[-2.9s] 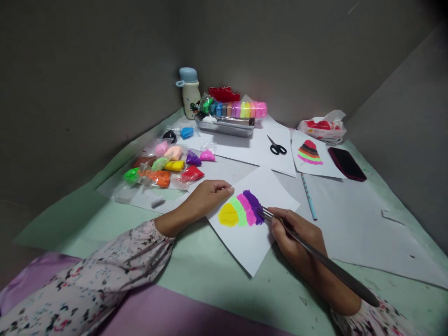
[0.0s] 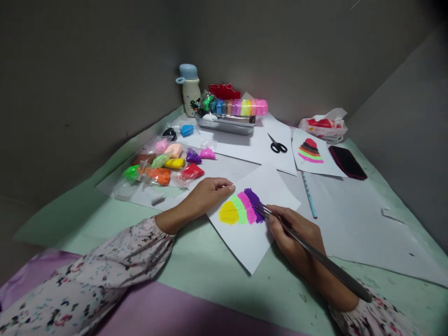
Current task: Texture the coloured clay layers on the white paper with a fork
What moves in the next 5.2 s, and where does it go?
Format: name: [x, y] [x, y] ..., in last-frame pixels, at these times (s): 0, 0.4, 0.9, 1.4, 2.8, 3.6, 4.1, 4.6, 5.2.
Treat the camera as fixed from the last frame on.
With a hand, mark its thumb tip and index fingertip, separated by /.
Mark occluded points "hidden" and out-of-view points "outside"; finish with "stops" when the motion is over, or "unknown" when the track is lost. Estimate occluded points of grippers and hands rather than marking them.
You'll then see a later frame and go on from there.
metal fork: [303, 244] [313, 245] [303, 244] [308, 242] [308, 247] [309, 244] [308, 245] [322, 248] [313, 247]
right hand: [274, 219]/[266, 209] [279, 219]/[271, 212] [274, 219]/[268, 210] [277, 216]/[272, 208] [278, 221]/[269, 212] [281, 217]/[274, 206] [279, 219]/[271, 209] [287, 219]/[280, 211] [281, 221]/[274, 213]

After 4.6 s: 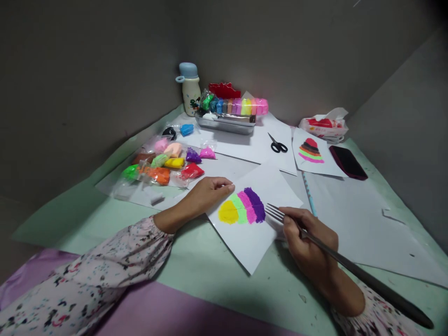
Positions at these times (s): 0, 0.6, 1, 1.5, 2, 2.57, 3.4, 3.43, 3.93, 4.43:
metal fork: [323, 248] [314, 248] [310, 247] [313, 250] [329, 219] [348, 225] [344, 228] [344, 227] stops
white paper with yellow, green, pink and purple clay layers: [253, 212] [252, 213] [251, 213] [251, 213] [253, 214] [271, 186] [259, 192] [258, 192] [265, 172] [257, 173]
left hand: [235, 188]/[234, 193] [235, 189]/[235, 193] [235, 189]/[234, 193] [235, 189]/[234, 193] [235, 189]/[235, 192] [231, 183]/[241, 181] [220, 201]/[226, 186] [219, 201]/[227, 184] [223, 190]/[235, 171] [229, 187]/[223, 181]
right hand: [287, 219]/[280, 211] [281, 221]/[274, 213] [279, 221]/[272, 212] [281, 222]/[272, 214] [311, 194]/[308, 187] [321, 191]/[311, 193] [306, 193]/[299, 197] [305, 194]/[299, 198] [303, 193]/[300, 202] [300, 194]/[294, 197]

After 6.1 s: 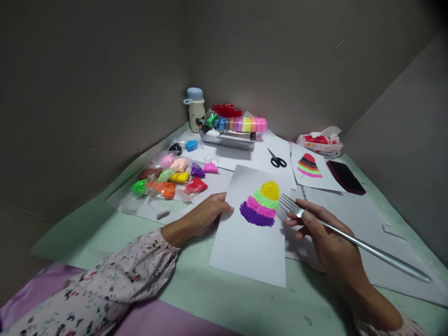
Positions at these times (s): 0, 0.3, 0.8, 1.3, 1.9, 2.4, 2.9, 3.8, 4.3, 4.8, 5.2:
metal fork: [339, 233] [327, 243] [309, 254] [311, 255] stops
right hand: [303, 214]/[296, 202] [290, 226]/[277, 223] [275, 241]/[262, 234] [275, 239]/[263, 229] stops

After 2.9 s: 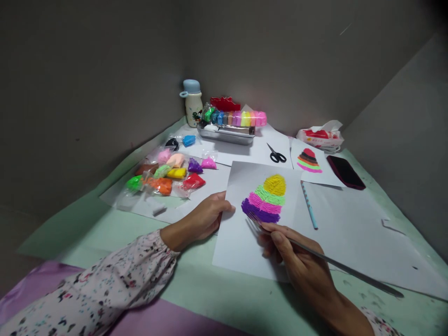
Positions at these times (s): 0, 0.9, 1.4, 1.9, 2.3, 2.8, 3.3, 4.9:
metal fork: [311, 252] [311, 251] [312, 250] [312, 250] [313, 252] [312, 248] [312, 249] [277, 269]
right hand: [273, 236]/[262, 227] [273, 235]/[261, 227] [273, 233]/[262, 226] [273, 234]/[261, 227] [272, 235]/[261, 227] [275, 234]/[263, 227] [275, 234]/[262, 227] [254, 250]/[242, 237]

